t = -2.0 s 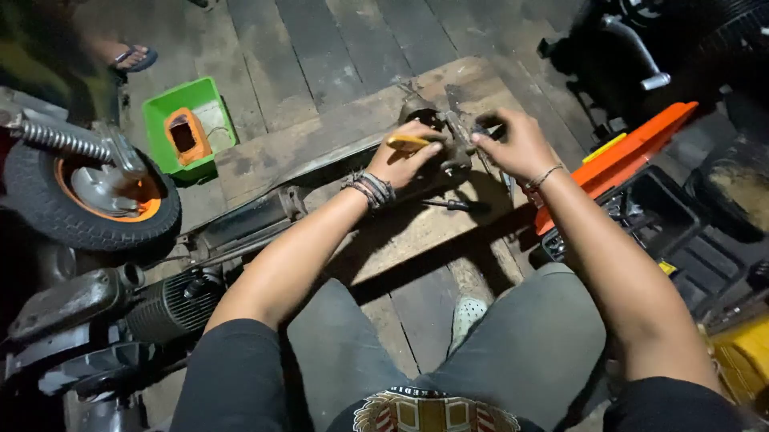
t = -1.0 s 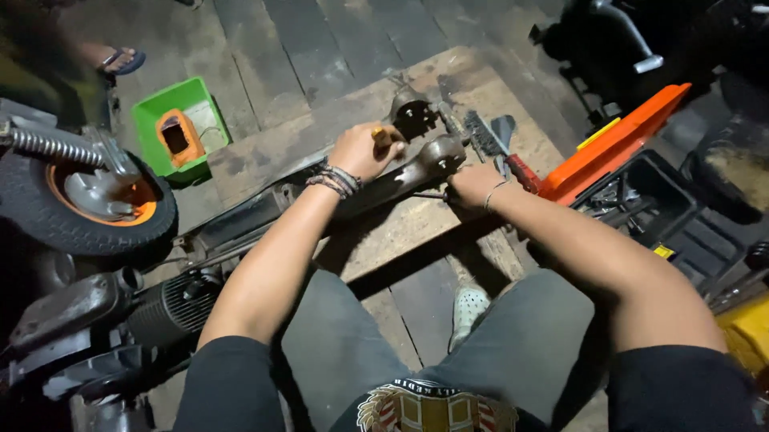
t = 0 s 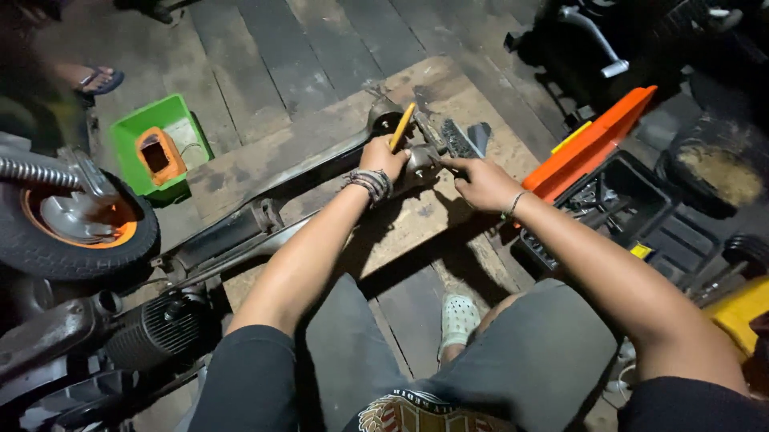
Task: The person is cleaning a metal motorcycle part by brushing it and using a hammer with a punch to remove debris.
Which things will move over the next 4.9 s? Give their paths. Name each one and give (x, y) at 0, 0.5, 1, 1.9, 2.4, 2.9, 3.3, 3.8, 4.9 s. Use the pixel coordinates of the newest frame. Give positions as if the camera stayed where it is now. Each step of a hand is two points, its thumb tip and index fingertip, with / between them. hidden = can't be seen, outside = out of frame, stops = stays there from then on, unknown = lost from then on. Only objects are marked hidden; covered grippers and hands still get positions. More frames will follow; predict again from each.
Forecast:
black-handled screwdriver: (454, 169) (454, 157) (451, 154) (451, 160) (448, 162) (449, 157) (440, 157) (443, 163) (449, 159)
right hand: (456, 185)/(440, 167) (464, 175)/(441, 167) (462, 171)/(440, 163) (458, 175)/(444, 166) (456, 181)/(436, 171) (458, 176)/(438, 168) (448, 172)/(426, 160) (458, 172)/(439, 165) (456, 164)/(437, 157)

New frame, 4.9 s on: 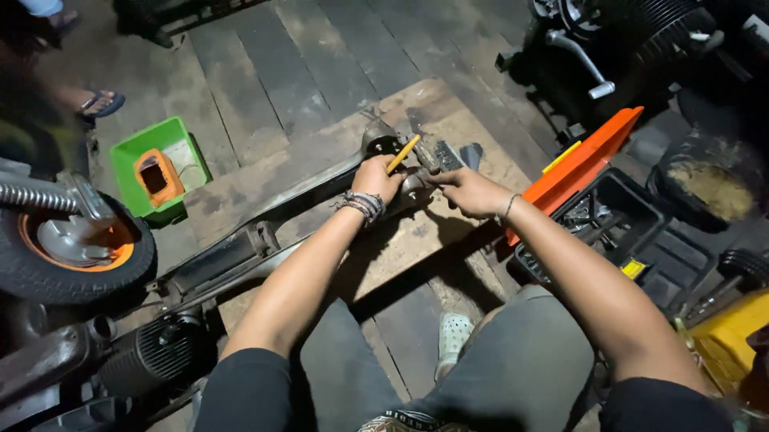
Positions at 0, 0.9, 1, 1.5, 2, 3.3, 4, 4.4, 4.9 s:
right hand: (446, 186)/(428, 179) (451, 181)/(438, 176) (456, 184)/(445, 182) (448, 182)/(436, 175) (454, 185)/(443, 181) (443, 179)/(436, 173) (445, 176)/(432, 171) (439, 179)/(432, 174) (439, 177)/(429, 178)

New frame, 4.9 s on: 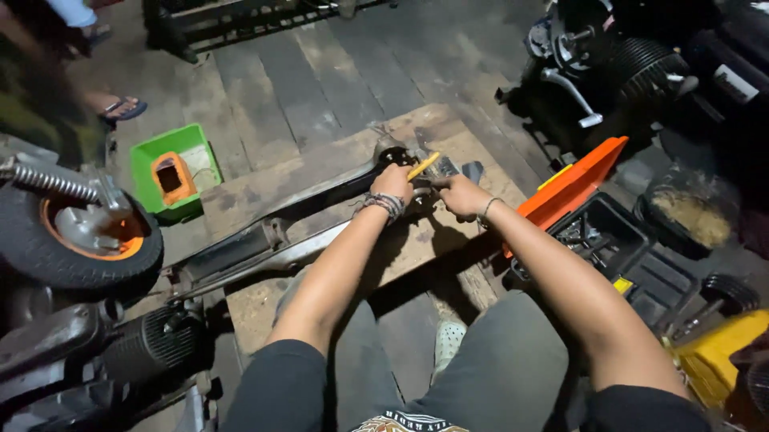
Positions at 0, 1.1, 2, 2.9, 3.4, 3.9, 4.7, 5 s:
right hand: (442, 186)/(433, 188) (442, 193)/(440, 189) (448, 198)/(435, 189) (444, 196)/(435, 189) (437, 192)/(435, 190) (431, 194)/(432, 188) (447, 200)/(439, 189) (447, 202)/(439, 191)

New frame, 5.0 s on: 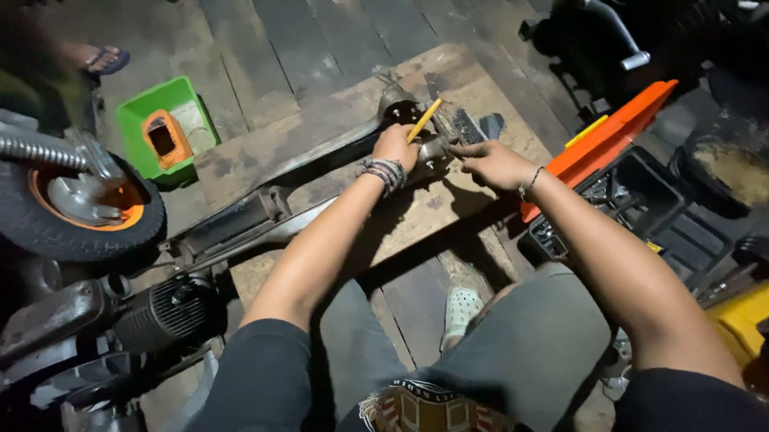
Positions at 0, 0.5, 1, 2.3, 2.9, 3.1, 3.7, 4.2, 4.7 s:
left hand: (417, 145)/(417, 129) (416, 146)/(418, 131) (429, 151)/(425, 129) (429, 157)/(426, 132) (423, 154)/(421, 130) (418, 149)/(413, 127) stops
right hand: (460, 170)/(451, 155) (466, 162)/(455, 151) (456, 154)/(447, 141) (459, 160)/(451, 145) (465, 158)/(456, 144) (468, 170)/(457, 156) (464, 161)/(451, 150) (461, 156)/(451, 144) (456, 154)/(444, 145)

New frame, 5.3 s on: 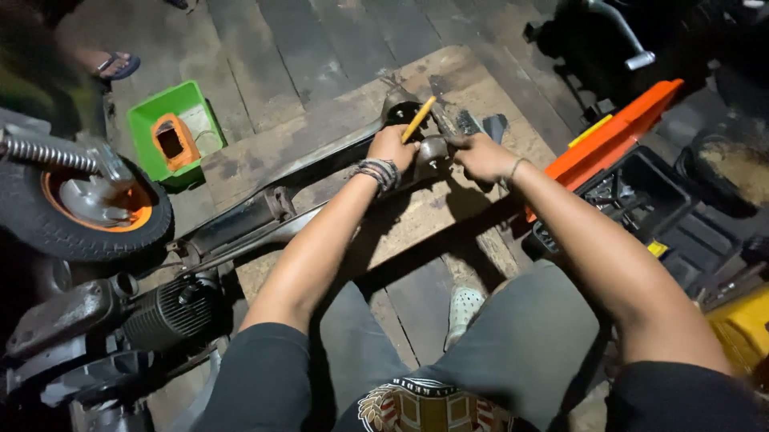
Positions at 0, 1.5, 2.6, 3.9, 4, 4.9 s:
yellow-handled paintbrush: (416, 121) (411, 135) (459, 138) (467, 131) (472, 117) (469, 122)
black-handled screwdriver: (455, 145) hidden (423, 201) stops
left hand: (419, 145)/(413, 130) (429, 145)/(424, 112) (427, 162)/(422, 139) (413, 156)/(414, 141) (414, 156)/(413, 140) (412, 163)/(411, 141)
right hand: (460, 158)/(454, 149) (419, 166)/(421, 155) (451, 148)/(448, 139) (454, 147)/(449, 132) (472, 140)/(467, 132) (466, 152)/(470, 140)

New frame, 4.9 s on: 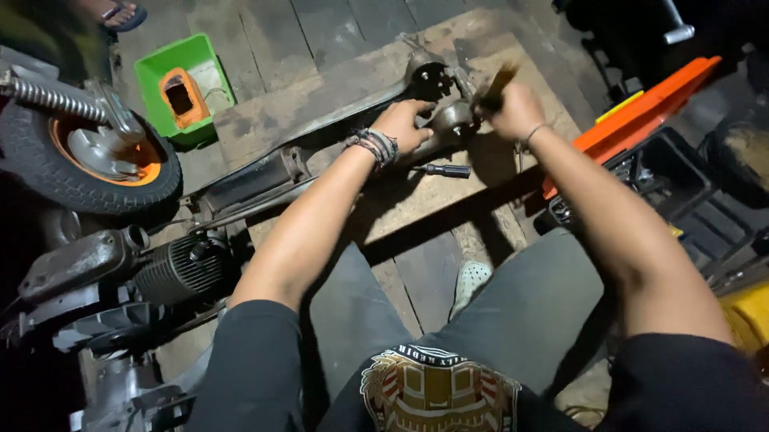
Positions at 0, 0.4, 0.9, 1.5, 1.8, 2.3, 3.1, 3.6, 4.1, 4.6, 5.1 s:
yellow-handled paintbrush: (494, 91) (508, 67) (490, 76) (482, 91) (487, 98) (503, 78) (485, 99) (501, 77) (485, 96) (489, 88) (472, 104)
left hand: (431, 131)/(432, 107) (436, 126)/(441, 96) (419, 120)/(431, 92) (431, 130)/(440, 103) (435, 129)/(442, 101) stops
right hand: (488, 123)/(492, 110) (479, 95)/(481, 91) (484, 113)/(483, 99) (474, 112)/(467, 96) (470, 118)/(469, 102) (480, 98)/(488, 94) (481, 122)/(489, 118) (468, 100)/(476, 97) (484, 122)/(491, 120) (475, 110)/(476, 106) (472, 125)/(472, 104)

